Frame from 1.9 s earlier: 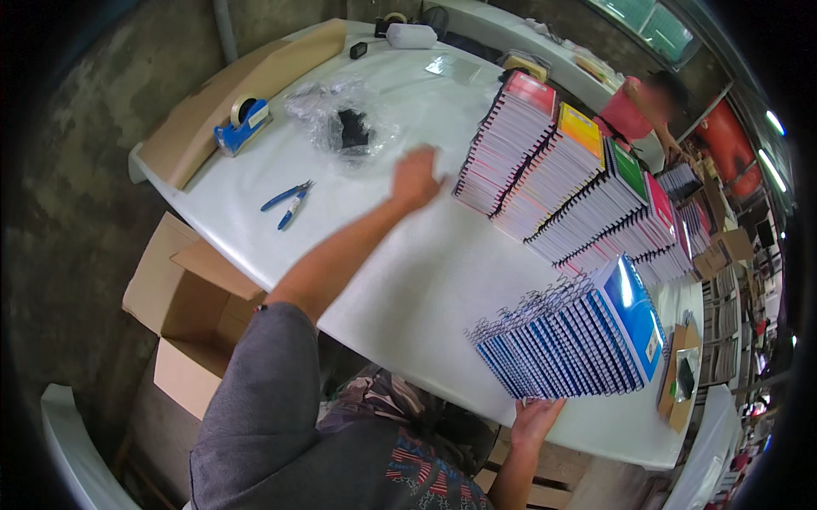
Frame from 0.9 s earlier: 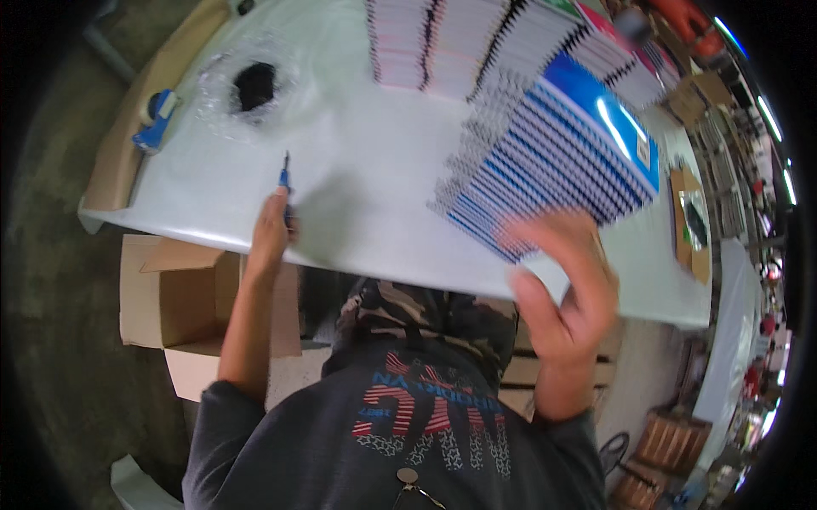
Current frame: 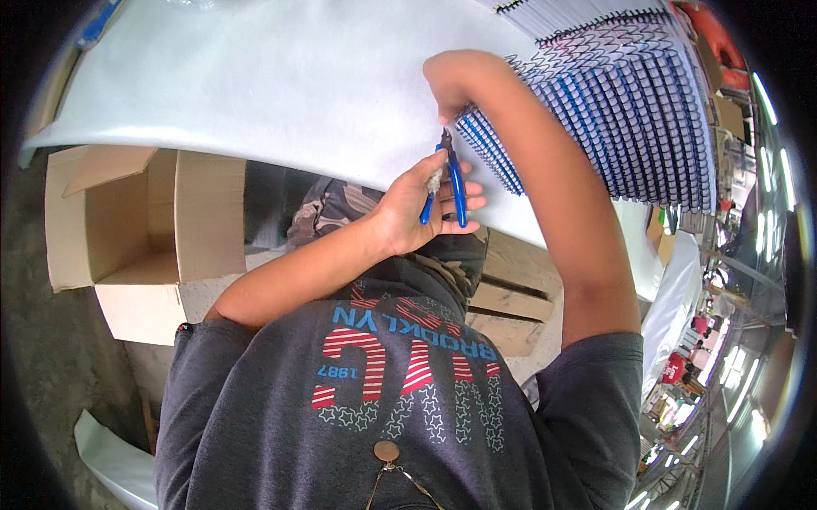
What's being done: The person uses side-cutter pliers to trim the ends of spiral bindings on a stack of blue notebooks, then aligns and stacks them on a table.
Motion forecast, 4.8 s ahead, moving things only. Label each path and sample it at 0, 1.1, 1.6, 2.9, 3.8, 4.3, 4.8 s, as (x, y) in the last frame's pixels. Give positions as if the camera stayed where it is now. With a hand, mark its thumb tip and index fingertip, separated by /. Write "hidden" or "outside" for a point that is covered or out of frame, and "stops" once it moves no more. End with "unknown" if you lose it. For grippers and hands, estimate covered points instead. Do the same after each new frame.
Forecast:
blue-handled side-cutter pliers: (446, 173) (455, 159) (457, 160) (474, 149) (484, 150) (483, 150) (487, 158)
left hand: (437, 150)/(471, 171) (448, 133)/(472, 166) (450, 130)/(475, 167) (463, 116)/(488, 161) (475, 110)/(497, 161) (480, 106)/(507, 157) (489, 119)/(510, 169)
right hand: (455, 121)/(452, 104) (465, 100)/(462, 96) (466, 99)/(460, 92) (483, 89)/(469, 85) unknown

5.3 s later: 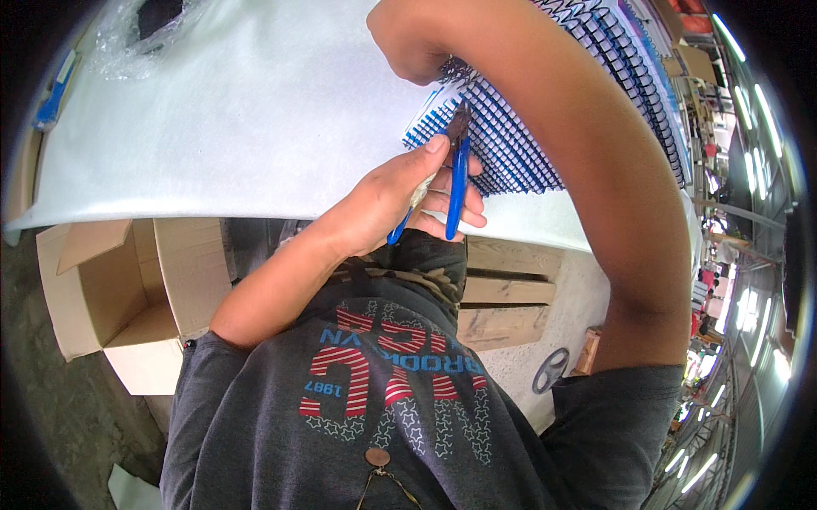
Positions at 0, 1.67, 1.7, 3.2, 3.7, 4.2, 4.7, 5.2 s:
blue-handled side-cutter pliers: (446, 168) (460, 138) (462, 139) (477, 135) (459, 143) (466, 137) (474, 139) (471, 125)
bunch of black spiral offcuts: hidden (461, 50) (464, 50) (487, 39) hidden hidden hidden hidden
left hand: (435, 123)/(472, 171) (446, 91)/(494, 148) (446, 90)/(495, 146) (461, 82)/(512, 138) (436, 84)/(496, 137) (450, 85)/(501, 133) (454, 86)/(506, 142) (429, 76)/(501, 134)
right hand: (439, 87)/(427, 77) (457, 52)/(441, 40) (457, 51)/(441, 39) (485, 36)/(465, 15) (437, 30)/(421, 22) (450, 40)/(426, 21) (458, 47)/(431, 43) (476, 42)/(439, 33)

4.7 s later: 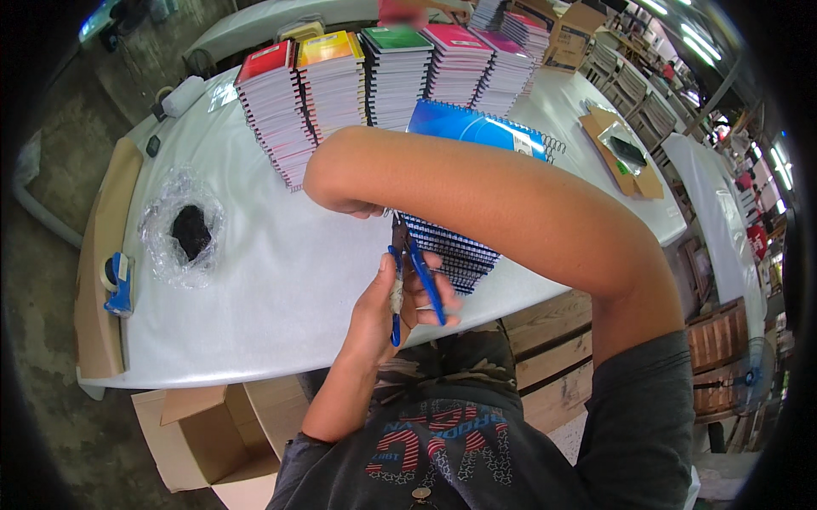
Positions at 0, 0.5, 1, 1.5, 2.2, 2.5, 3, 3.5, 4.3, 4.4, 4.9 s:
blue-handled side-cutter pliers: (408, 272) (399, 266) (408, 259) (406, 264) (397, 265) (404, 258) (405, 253) (413, 253) (342, 259) (293, 268) (267, 290)
bunch of black spiral offcuts: hidden hidden (386, 196) hidden hidden hidden hidden (348, 194) (309, 191) (257, 206) (395, 317)
left hand: (378, 250)/(433, 258) (363, 252)/(420, 260) (376, 234)/(439, 242) (369, 244)/(435, 250) (360, 247)/(420, 263) (365, 230)/(427, 244) (363, 222)/(441, 229) (363, 224)/(448, 234) (324, 256)/(352, 253) (307, 266)/(288, 256) (313, 219)/(295, 203)
right hand: (385, 208)/(372, 211) (383, 207)/(366, 209) (385, 196)/(370, 182) (375, 203)/(365, 190) (372, 202)/(355, 188) (370, 199)/(357, 184) (362, 200)/(353, 179) (334, 201)/(335, 190) (290, 193)/(288, 179) (262, 248)/(260, 226) (391, 301)/(373, 293)

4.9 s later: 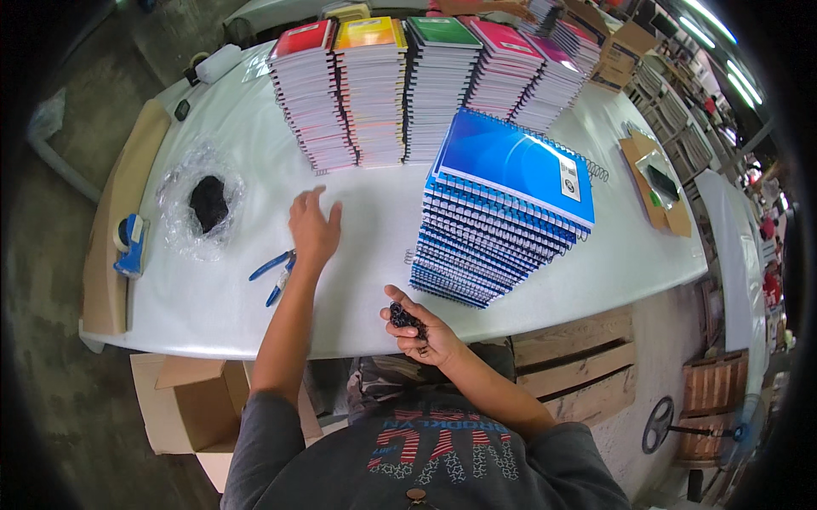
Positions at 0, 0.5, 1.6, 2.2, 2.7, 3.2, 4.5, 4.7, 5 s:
blue-handled side-cutter pliers: (278, 272) (278, 272) (278, 272) (293, 268) (431, 286) (429, 268) (418, 275) (417, 248) (416, 279)
bunch of black spiral offcuts: (407, 320) (405, 321) (244, 241) hidden hidden hidden hidden hidden hidden
left hand: (337, 206)/(320, 186) (332, 186)/(326, 181) (214, 239)/(230, 223) (305, 280)/(283, 260) (391, 246)/(484, 265) (396, 216)/(474, 251) (380, 237)/(460, 257) (420, 252)/(416, 250) (385, 243)/(454, 262)
right hand: (406, 303)/(389, 292) (403, 297)/(393, 308) (403, 406)/(344, 360) (514, 338)/(500, 265) (493, 193)/(497, 173) (492, 192)/(494, 176) (483, 215)/(493, 182) (479, 221)/(488, 183) (484, 224)/(489, 171)

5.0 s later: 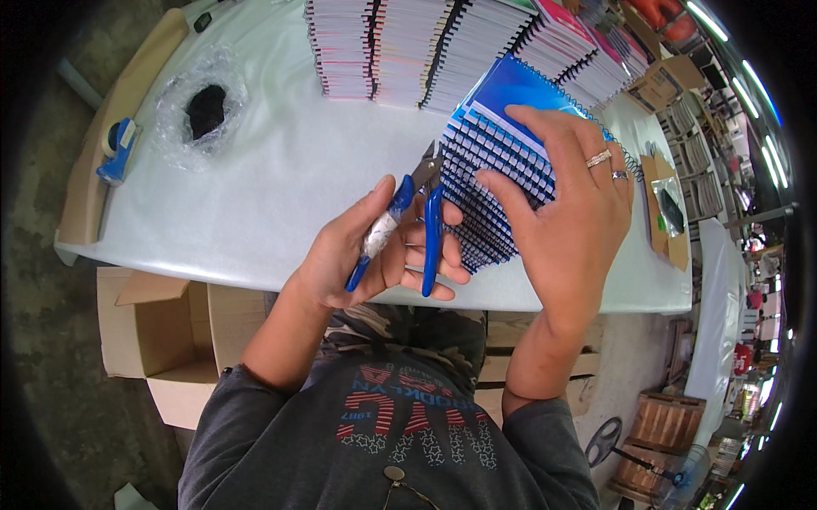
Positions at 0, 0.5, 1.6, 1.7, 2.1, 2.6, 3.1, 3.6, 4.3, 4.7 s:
blue-handled side-cutter pliers: (411, 214) (408, 210) (420, 190) (414, 219) (420, 191) (403, 224) (417, 190) (407, 223) (413, 199) (400, 228)
left hand: (385, 169)/(455, 211) (389, 169)/(457, 212) (426, 198)/(427, 197) (398, 188)/(449, 219) (425, 203)/(419, 194) (393, 190)/(451, 228) (422, 213)/(437, 223) (395, 203)/(454, 234) (414, 220)/(429, 230) (393, 202)/(441, 240)
right hand: (500, 177)/(522, 119) (505, 182)/(522, 118) (500, 199)/(511, 113) (500, 204)/(511, 111) (502, 206)/(513, 111) (502, 207)/(511, 109) (487, 218)/(501, 117) (492, 216)/(505, 121) (488, 224)/(501, 124) (512, 183)/(494, 126)

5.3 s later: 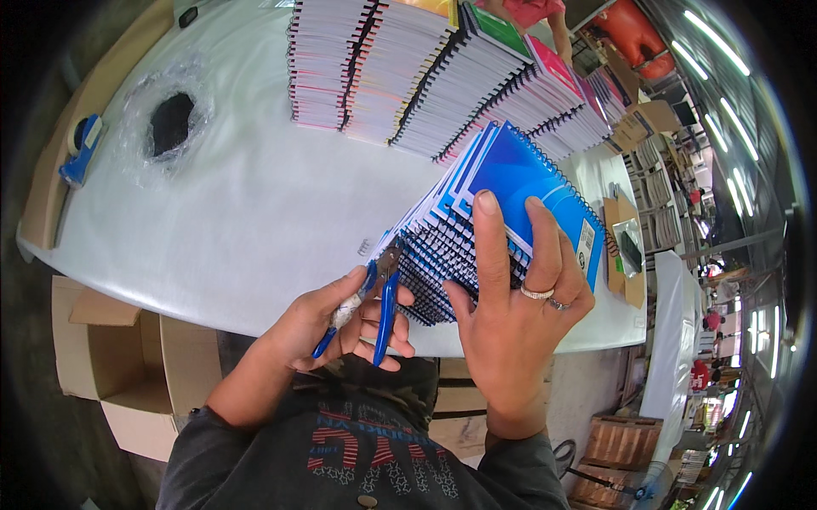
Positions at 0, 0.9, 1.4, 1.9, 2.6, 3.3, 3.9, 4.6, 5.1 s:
blue-handled side-cutter pliers: (371, 296) (370, 297) (369, 300) (366, 300) (366, 280) (361, 283) (361, 296) (363, 303) (361, 308)
left hand: (357, 262)/(407, 300) (363, 283)/(396, 304) (361, 277)/(391, 304) (363, 282)/(385, 302) (372, 291)/(361, 279) (368, 292)/(359, 282) (356, 292)/(375, 303) (358, 293)/(370, 301) (350, 284)/(376, 304)

